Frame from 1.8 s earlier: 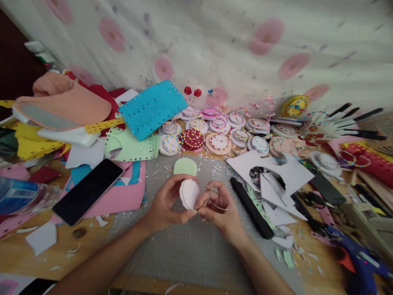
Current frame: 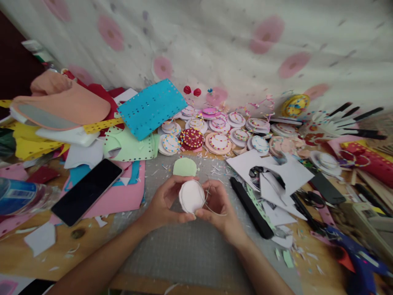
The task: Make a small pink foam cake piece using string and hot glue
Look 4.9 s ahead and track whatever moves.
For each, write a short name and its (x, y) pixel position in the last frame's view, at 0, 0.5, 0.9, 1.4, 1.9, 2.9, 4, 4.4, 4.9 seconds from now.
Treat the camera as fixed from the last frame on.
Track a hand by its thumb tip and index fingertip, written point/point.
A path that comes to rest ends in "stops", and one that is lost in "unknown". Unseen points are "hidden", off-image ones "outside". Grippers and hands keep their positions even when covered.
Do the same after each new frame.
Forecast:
pale pink foam cake disc: (192, 197) (189, 196) (186, 192) (186, 193) (188, 200) (192, 206) stops
thin pale string loop: (212, 202) (208, 198) (206, 204) (206, 202) (209, 194) (208, 206) (209, 204) (201, 202) (198, 203)
left hand: (193, 221)/(191, 181) (187, 212)/(194, 181) (182, 194)/(194, 184) (190, 206)/(190, 182) (192, 212)/(194, 187) (194, 224)/(195, 188) stops
right hand: (196, 212)/(205, 190) (200, 210)/(203, 190) (205, 207)/(202, 201) (206, 205)/(205, 201) (203, 204)/(214, 179) (201, 206)/(200, 189) (198, 210)/(199, 188) (201, 212)/(199, 189) (201, 215)/(196, 190)

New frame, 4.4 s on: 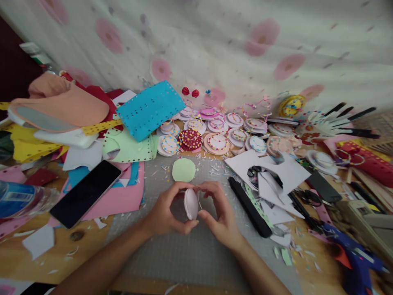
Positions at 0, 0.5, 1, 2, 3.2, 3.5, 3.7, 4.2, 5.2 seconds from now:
thin pale string loop: (200, 202) (197, 203) (199, 199) (205, 209) (198, 199) (199, 199) stops
left hand: (194, 222)/(194, 189) (194, 222)/(194, 189) (193, 222)/(195, 185) (188, 223)/(193, 189) (188, 213)/(201, 190) stops
right hand: (200, 212)/(198, 190) (200, 215)/(195, 190) (200, 209)/(197, 186) (222, 187)/(217, 184) (199, 203)/(199, 196) (201, 203)/(200, 197) (202, 202)/(200, 199) (205, 200)/(201, 198) (206, 201)/(201, 196)

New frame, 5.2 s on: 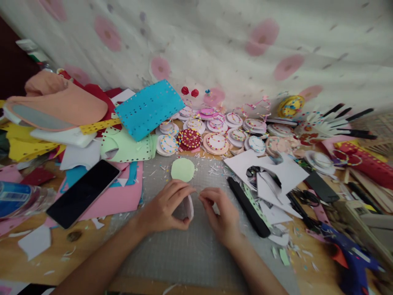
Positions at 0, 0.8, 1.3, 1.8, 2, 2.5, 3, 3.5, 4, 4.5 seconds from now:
pale pink foam cake disc: (189, 206) (192, 211) (193, 212) (193, 212) (194, 212) (182, 195) (184, 198) (183, 197) (183, 196) (186, 201)
thin pale string loop: (200, 197) (202, 205) (202, 205) (202, 203) (202, 203) (188, 194) (196, 200) (200, 199) (194, 203) (194, 202)
left hand: (187, 213)/(196, 191) (191, 207)/(199, 198) (192, 209)/(201, 199) (191, 212)/(203, 201) (191, 214)/(203, 199) (183, 213)/(190, 182) (181, 206)/(195, 184) (180, 204)/(191, 182) (187, 218)/(186, 178) (189, 230)/(189, 180)
right hand: (205, 201)/(200, 196) (202, 202)/(206, 215) (203, 204)/(209, 215) (203, 203)/(211, 218) (203, 203)/(209, 217) (211, 206)/(214, 190) (210, 208)/(195, 202) (214, 204)/(201, 199) (196, 198)/(193, 210) (196, 204)/(195, 213)

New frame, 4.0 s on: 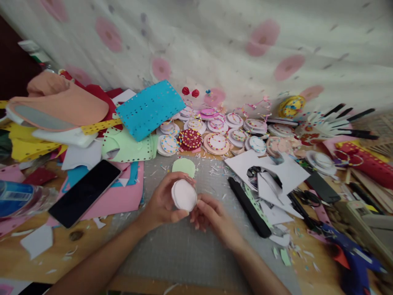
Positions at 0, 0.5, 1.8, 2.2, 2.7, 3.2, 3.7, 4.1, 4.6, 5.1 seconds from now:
pale pink foam cake disc: (184, 196) (187, 201) (196, 186) (196, 186) (193, 202) (189, 198) (189, 199) (189, 199) (189, 200) (185, 195)
thin pale string loop: (195, 202) (195, 202) (197, 189) (197, 189) (200, 202) (207, 206) (209, 202) (201, 198) (201, 199) (201, 192)
left hand: (188, 217)/(187, 178) (190, 230)/(190, 180) (187, 189)/(190, 195) (188, 191)/(190, 195) (190, 223)/(197, 185) (187, 222)/(190, 182) (187, 223)/(190, 182) (187, 224)/(189, 182) (189, 226)/(190, 184) (180, 211)/(190, 181)
right hand: (197, 198)/(193, 210) (196, 204)/(196, 213) (203, 195)/(201, 206) (203, 195)/(198, 208) (201, 197)/(205, 216) (201, 210)/(200, 215) (199, 205)/(201, 204) (198, 205)/(202, 193) (198, 207)/(201, 191) (207, 200)/(205, 190)

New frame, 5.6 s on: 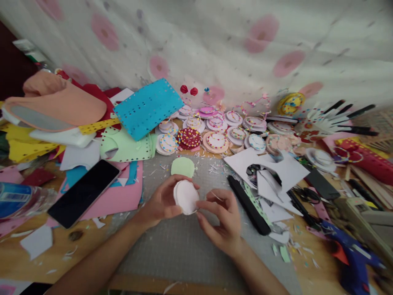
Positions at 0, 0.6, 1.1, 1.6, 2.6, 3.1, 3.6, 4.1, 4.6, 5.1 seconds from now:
pale pink foam cake disc: (186, 197) (187, 199) (188, 200) (185, 196) (191, 204) (192, 207) (187, 199) (189, 200) (182, 188) (180, 185)
thin pale string loop: (200, 201) (203, 204) (202, 206) (199, 200) (202, 192) (203, 194) (194, 194) (203, 193) (204, 192) (205, 189)
left hand: (181, 213)/(190, 182) (186, 219)/(191, 183) (186, 220)/(193, 185) (186, 214)/(188, 181) (189, 202)/(198, 194) (189, 206)/(198, 197) (189, 207)/(192, 187) (190, 208)/(194, 185) (182, 203)/(187, 174) (178, 192)/(188, 174)
right hand: (201, 211)/(196, 205) (197, 216)/(197, 211) (197, 217)/(197, 213) (199, 215)/(198, 206) (199, 201)/(202, 180) (210, 197)/(198, 186) (220, 193)/(206, 183) (215, 192)/(202, 180) (214, 186)/(205, 189) (216, 191)/(212, 187)

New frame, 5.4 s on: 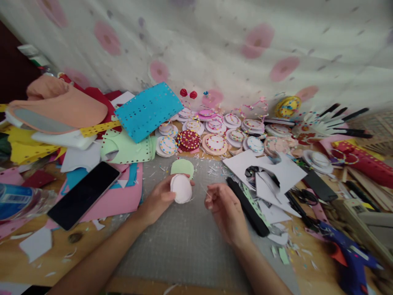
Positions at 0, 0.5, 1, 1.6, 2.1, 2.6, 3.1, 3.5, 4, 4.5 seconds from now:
pale pink foam cake disc: (181, 188) (185, 196) (185, 197) (192, 187) (193, 186) (193, 188) (194, 188) (193, 187) (194, 186) (189, 199)
thin pale string loop: (208, 196) (206, 200) (207, 200) (205, 200) (208, 197) (205, 202) (198, 201) (191, 200) (211, 193) (208, 198)
left hand: (178, 195)/(189, 178) (180, 205)/(192, 182) (180, 204)/(195, 185) (185, 190)/(191, 183) (184, 189)/(191, 183) (185, 188)/(190, 183) (185, 188)/(189, 182) (186, 187)/(191, 182) (186, 188)/(189, 183) (186, 211)/(193, 184)
right hand: (219, 189)/(208, 188) (205, 195)/(202, 195) (205, 194)/(203, 193) (208, 191)/(207, 191) (207, 190)/(207, 188) (206, 192)/(208, 190) (203, 193)/(204, 193) (202, 195)/(203, 194) (208, 189)/(209, 181) (203, 195)/(202, 188)

